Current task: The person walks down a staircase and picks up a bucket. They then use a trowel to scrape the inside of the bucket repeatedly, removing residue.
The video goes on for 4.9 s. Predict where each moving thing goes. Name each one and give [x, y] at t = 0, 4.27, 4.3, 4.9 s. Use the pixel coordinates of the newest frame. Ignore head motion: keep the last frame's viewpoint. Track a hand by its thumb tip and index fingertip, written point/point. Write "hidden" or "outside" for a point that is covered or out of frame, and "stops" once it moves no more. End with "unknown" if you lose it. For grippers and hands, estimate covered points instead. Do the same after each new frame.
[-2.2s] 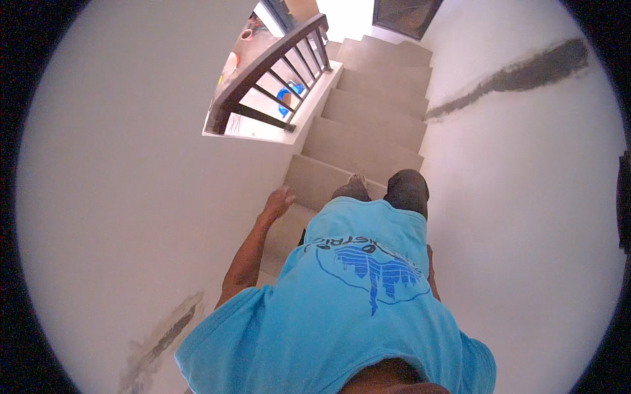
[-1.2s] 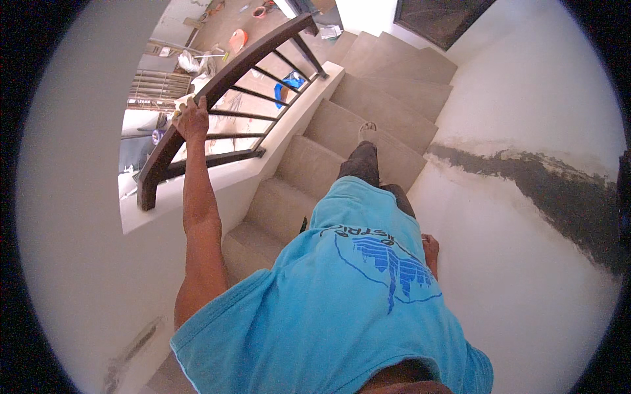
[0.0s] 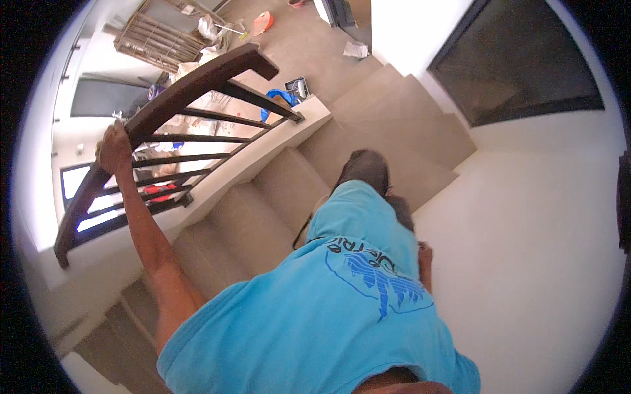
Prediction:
left hand: [121, 123]/[118, 126] [322, 78]/[319, 78] [324, 76]/[322, 76] [331, 92]/[331, 95]
right hand: [416, 246]/[417, 240] [390, 52]/[388, 53] [390, 51]/[389, 53] [369, 54]/[368, 55]

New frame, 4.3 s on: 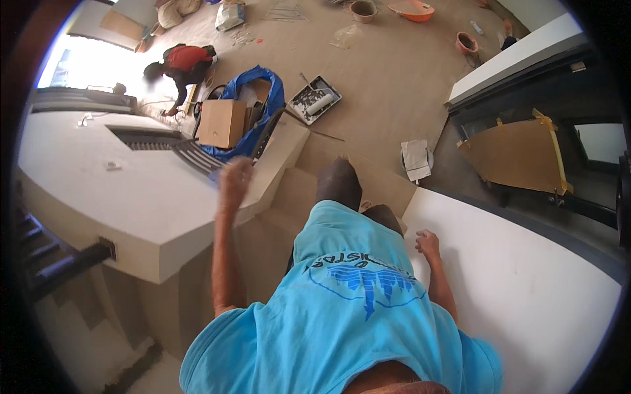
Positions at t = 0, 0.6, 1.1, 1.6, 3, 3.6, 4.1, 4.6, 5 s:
left hand: [245, 165]/[246, 156] [295, 150]/[294, 150] [299, 135]/[300, 138] [329, 74]/[329, 77] [321, 15]/[320, 19] outside [352, 1]/[351, 4] [357, 14]/[353, 18] [356, 21]/[348, 25]
right hand: [420, 235]/[417, 230] [410, 181]/[408, 178] [418, 133]/[417, 130] [423, 83]/[423, 84] [414, 13]/[413, 14] [390, 1]/[391, 2] [390, 5]/[389, 5] [395, 8]/[394, 7] [399, 8]/[397, 8]

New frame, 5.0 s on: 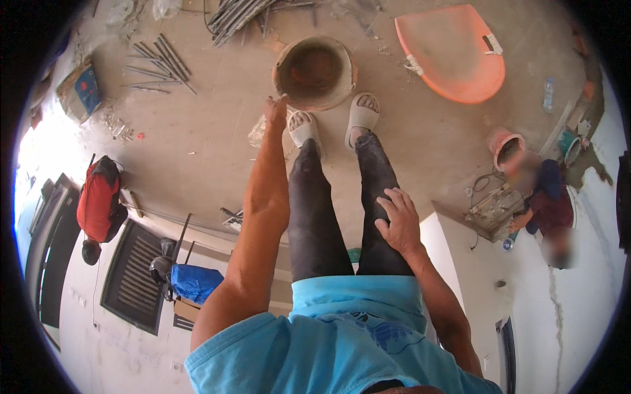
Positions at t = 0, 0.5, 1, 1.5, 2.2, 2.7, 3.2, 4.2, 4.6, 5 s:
mortar-coated orange bucket: [314, 74] [340, 55] [276, 84] [205, 284] [221, 288] [184, 303] [131, 292] [46, 246] [35, 241] [43, 219]
left hand: [287, 97]/[272, 97] [311, 69]/[301, 71] [243, 92]/[242, 90] [173, 264]/[180, 237] [217, 286]/[225, 273] [197, 294]/[201, 290] [153, 297]/[159, 294] [57, 241]/[59, 240] [49, 238]/[52, 237] [54, 220]/[57, 219]
right hand: [380, 220]/[382, 200] [394, 211]/[397, 191] [382, 189]/[384, 173] [416, 149]/[413, 142] [401, 186]/[399, 178] [345, 165]/[347, 155] [218, 93]/[228, 89] [109, 126]/[115, 121] [67, 107]/[72, 101] [63, 120]/[67, 116]

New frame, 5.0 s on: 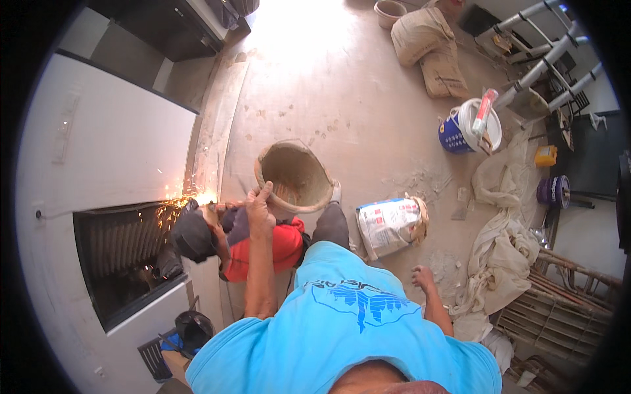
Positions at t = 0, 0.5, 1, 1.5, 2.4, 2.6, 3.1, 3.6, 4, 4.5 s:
mortar-coated orange bucket: [294, 177] [266, 99] [256, 47] outside outside outside outside outside outside outside
left hand: [268, 181]/[265, 183] [242, 101]/[242, 105] [236, 47]/[236, 53] outside outside outside outside outside outside outside
right hand: [415, 274]/[412, 270] [403, 204]/[405, 205] [406, 89]/[404, 91] [380, 26]/[379, 27] outside outside outside/[354, 2] outside outside outside

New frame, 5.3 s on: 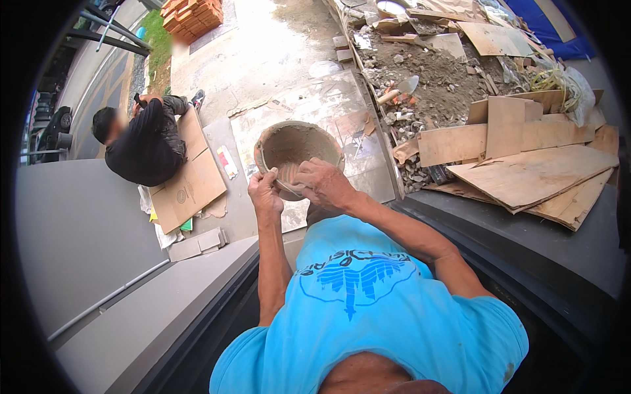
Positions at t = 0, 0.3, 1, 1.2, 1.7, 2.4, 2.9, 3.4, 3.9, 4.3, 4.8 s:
mortar-coated orange bucket: [298, 158] [256, 100] [285, 35] [291, 30] outside outside outside outside outside outside outside
wooden-handled trowel: [400, 91] [400, 91] [400, 91] [400, 91] [414, 85] [412, 77] [446, 77] [420, 54] [426, 33] [441, 39] [438, 36]
left hand: [274, 169]/[267, 171] [240, 102]/[233, 105] [266, 28]/[263, 30] [274, 22]/[271, 25] outside outside outside outside outside outside outside
right hand: [305, 187]/[302, 185] [345, 103]/[344, 103] [391, 61]/[393, 71] [398, 57]/[397, 67] [406, 36]/[405, 42] [415, 33]/[423, 37] [440, 30]/[444, 36] [428, 2]/[432, 1] outside outside outside

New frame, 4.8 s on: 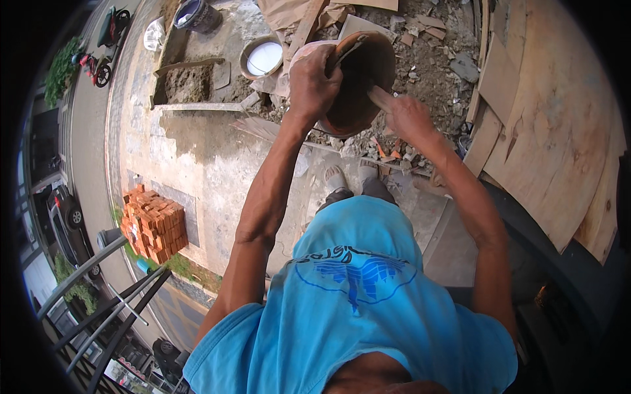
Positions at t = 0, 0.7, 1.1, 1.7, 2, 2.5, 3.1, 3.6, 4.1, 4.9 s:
mortar-coated orange bucket: [347, 82] [347, 77] [361, 74] [367, 82] [356, 85] [344, 76] [335, 75] [334, 93] [336, 98] [351, 118]
wooden-handled trowel: [371, 89] [383, 93] [386, 105] [422, 80] [428, 73] [420, 101] [401, 90] [397, 127] [388, 92] [353, 114]
left hand: [335, 65]/[336, 50] [342, 63]/[337, 47] [346, 65]/[339, 50] [337, 64]/[333, 51] [317, 68]/[314, 57] [301, 63]/[297, 56] [320, 64]/[312, 52] [356, 101]/[349, 84] [305, 86]/[301, 75] [326, 100]/[320, 90]
right hand: [389, 114]/[373, 88] [413, 123]/[401, 94] [433, 146]/[418, 113] [457, 128]/[451, 97] [460, 127]/[456, 95] [460, 145]/[453, 113] [433, 134]/[423, 105] [403, 164]/[396, 134] [417, 139]/[412, 105] [385, 137]/[370, 120]

